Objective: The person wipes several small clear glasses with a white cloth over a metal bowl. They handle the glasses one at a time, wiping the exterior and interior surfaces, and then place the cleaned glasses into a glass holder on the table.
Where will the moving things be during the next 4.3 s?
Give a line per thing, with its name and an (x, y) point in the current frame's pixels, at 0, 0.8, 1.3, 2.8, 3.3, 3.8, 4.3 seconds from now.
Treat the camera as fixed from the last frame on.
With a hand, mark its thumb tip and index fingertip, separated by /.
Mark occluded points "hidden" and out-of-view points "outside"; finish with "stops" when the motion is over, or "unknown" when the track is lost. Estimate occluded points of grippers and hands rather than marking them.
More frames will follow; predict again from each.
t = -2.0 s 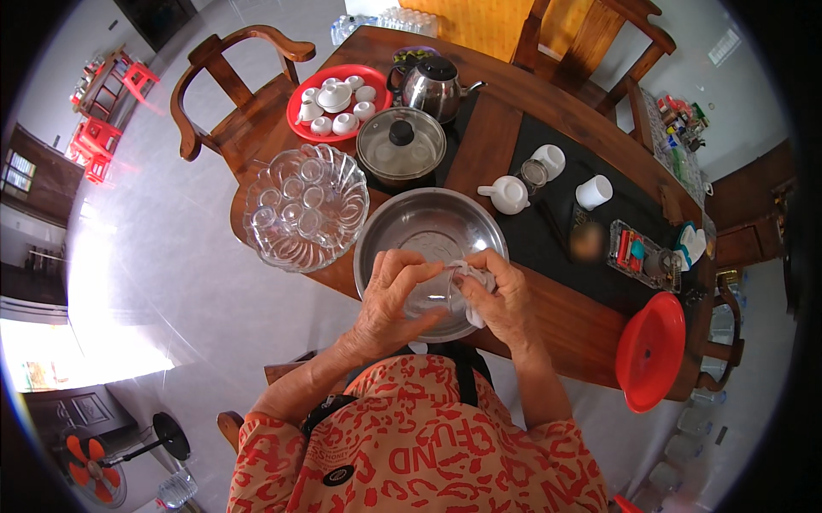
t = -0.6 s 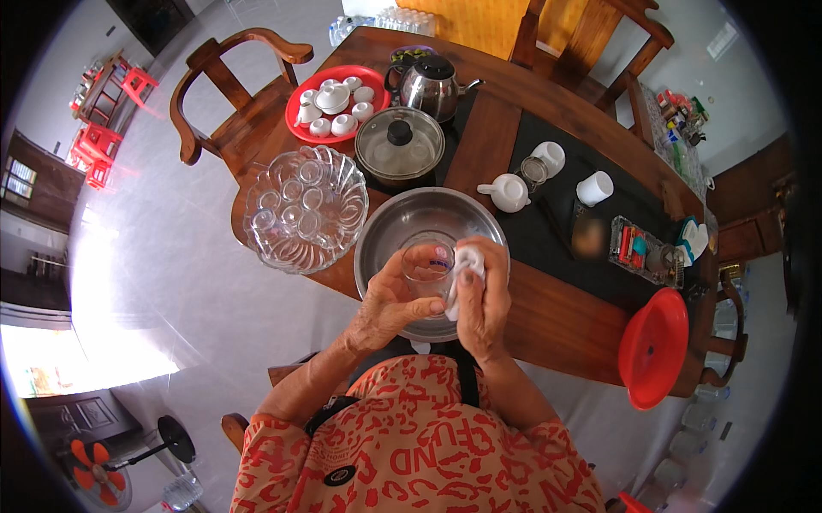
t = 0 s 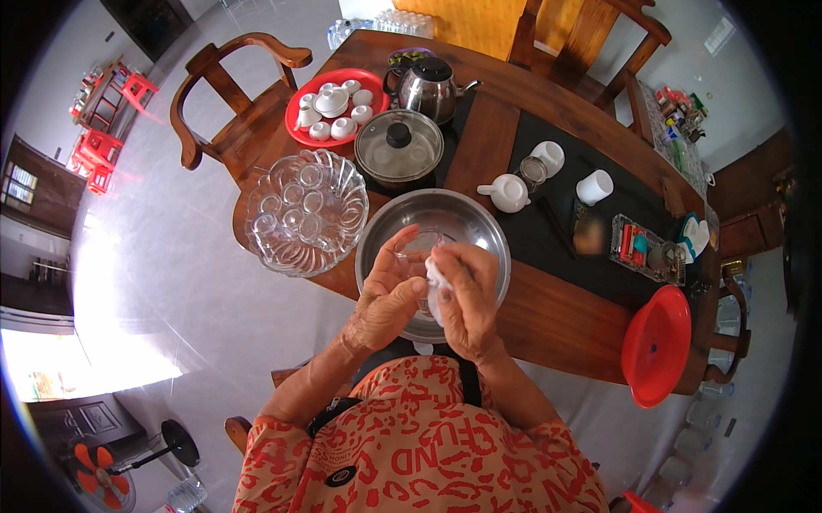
small clear glass with red and blue logo: (421, 267) (419, 261) (421, 252) (429, 277) (437, 280) (420, 250) (418, 250)
white cloth: (438, 285) (434, 275) (451, 278) (452, 269) (463, 272) (457, 265) (457, 264)
left hand: (421, 281)/(413, 224) (393, 268)/(414, 222) (394, 250)/(401, 215) (429, 323)/(437, 324) (411, 300)/(422, 301) (387, 260)/(404, 264) (381, 258)/(399, 261)
right hand: (438, 285)/(435, 254) (433, 271)/(429, 241) (421, 296)/(439, 249) (443, 266)/(423, 262) (481, 248)/(448, 251) (450, 279)/(461, 241) (455, 273)/(451, 244)

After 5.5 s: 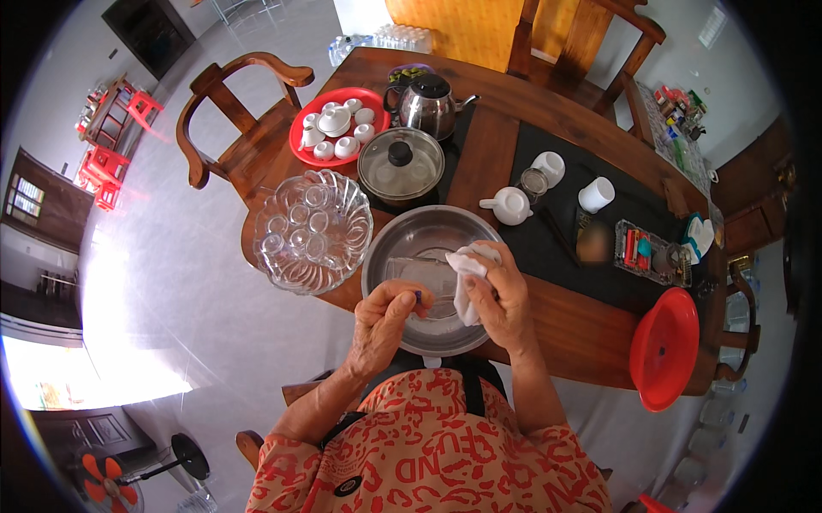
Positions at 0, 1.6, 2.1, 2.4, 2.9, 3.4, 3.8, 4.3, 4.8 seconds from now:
small clear glass with red and blue logo: (424, 282) (434, 274) (429, 260) (423, 251) (429, 258) (431, 275) (430, 279) (424, 281) (424, 297)
white cloth: (469, 278) (471, 285) (460, 278) (445, 284) (455, 289) (472, 285) (469, 283) (460, 272) (440, 288)
left hand: (406, 296)/(421, 297) (405, 285)/(425, 284) (401, 280)/(423, 273) (395, 274)/(417, 267) (397, 277)/(419, 277) (398, 283)/(415, 287) (400, 282)/(417, 287) (425, 301)/(439, 294) (434, 322)/(441, 313)
right hand: (462, 286)/(460, 259) (477, 272)/(468, 248) (456, 281)/(462, 249) (439, 291)/(444, 260) (455, 291)/(458, 262) (466, 291)/(459, 266) (462, 292)/(456, 264) (455, 294)/(442, 267) (446, 309)/(429, 285)

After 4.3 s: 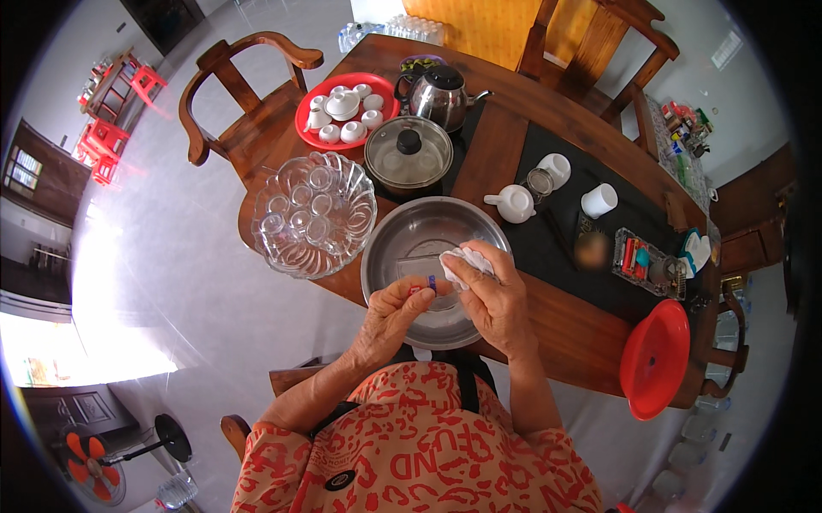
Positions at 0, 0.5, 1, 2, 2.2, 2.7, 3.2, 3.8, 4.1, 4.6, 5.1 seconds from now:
small clear glass with red and blue logo: (429, 272) (427, 288) (425, 293) (423, 268) (425, 274) (412, 255) (418, 264) (436, 281) (422, 281) (438, 296) (437, 298)
white cloth: (466, 265) (445, 280) (438, 293) (441, 276) (453, 272) (432, 276) (449, 282) (470, 296) (486, 289) (469, 304) (472, 306)
left hand: (428, 293)/(442, 286) (435, 314)/(442, 306) (434, 325)/(442, 317) (418, 277)/(412, 236) (422, 286)/(419, 238) (403, 264)/(414, 234) (431, 287)/(417, 230) (450, 319)/(438, 263) (442, 319)/(431, 260) (440, 318)/(430, 279) (436, 321)/(434, 279)
right hand: (459, 287)/(450, 259) (449, 301)/(435, 276) (445, 315)/(426, 288) (441, 282)/(432, 251) (451, 264)/(442, 238) (424, 298)/(425, 254) (450, 275)/(430, 261) (470, 282)/(453, 264) (491, 281)/(477, 260) (457, 292)/(446, 293) (460, 287)/(458, 298)

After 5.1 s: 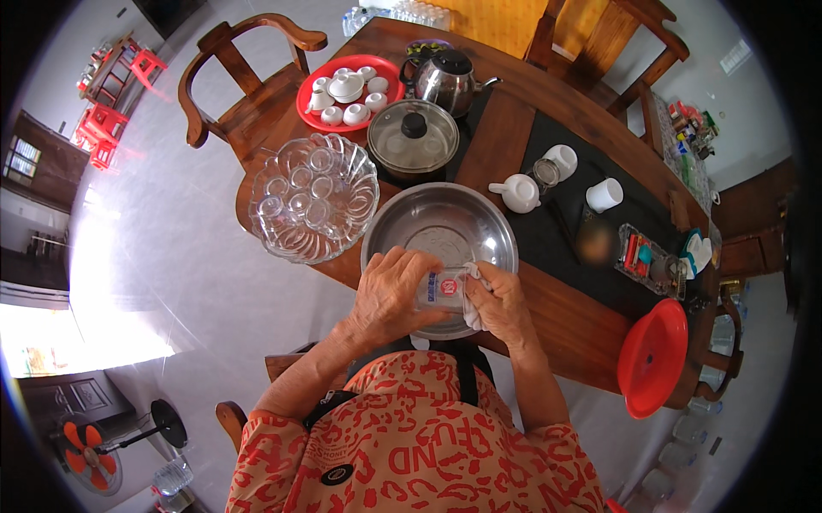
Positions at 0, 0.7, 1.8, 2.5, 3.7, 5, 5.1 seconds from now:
small clear glass with red and blue logo: (439, 287) (435, 260) (436, 239) (286, 270) (283, 239) (294, 223) (294, 223)
white cloth: (475, 296) (478, 278) (449, 294) (436, 306) (432, 300) (504, 319) (509, 323)
left hand: (438, 311)/(437, 267) (448, 291)/(437, 247) (440, 259)/(428, 229) (302, 284)/(271, 262) (319, 249)/(293, 215) (392, 288)/(395, 278) (397, 290)/(400, 277)
right hand: (463, 277)/(460, 288) (485, 261)/(479, 250) (453, 271)/(438, 253) (433, 292)/(425, 291) (429, 286)/(423, 286) (500, 291)/(497, 286) (507, 293)/(503, 288)

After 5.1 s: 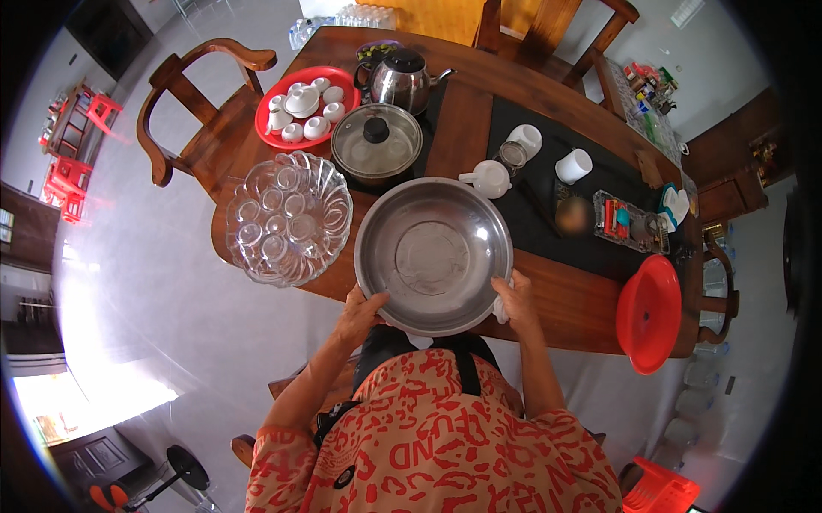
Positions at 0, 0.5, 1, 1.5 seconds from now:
white cloth: (501, 307) (514, 324) (554, 343) (607, 391)
large stainless steel bowl: (433, 256) (460, 244) (544, 244) (639, 305)
left hand: (385, 295)/(386, 281) (400, 278)/(403, 258) (490, 261)/(493, 235) (615, 293)/(615, 279)
right hand: (494, 277)/(488, 274) (516, 284)/(507, 278) (569, 308)/(562, 298) (624, 372)/(617, 366)

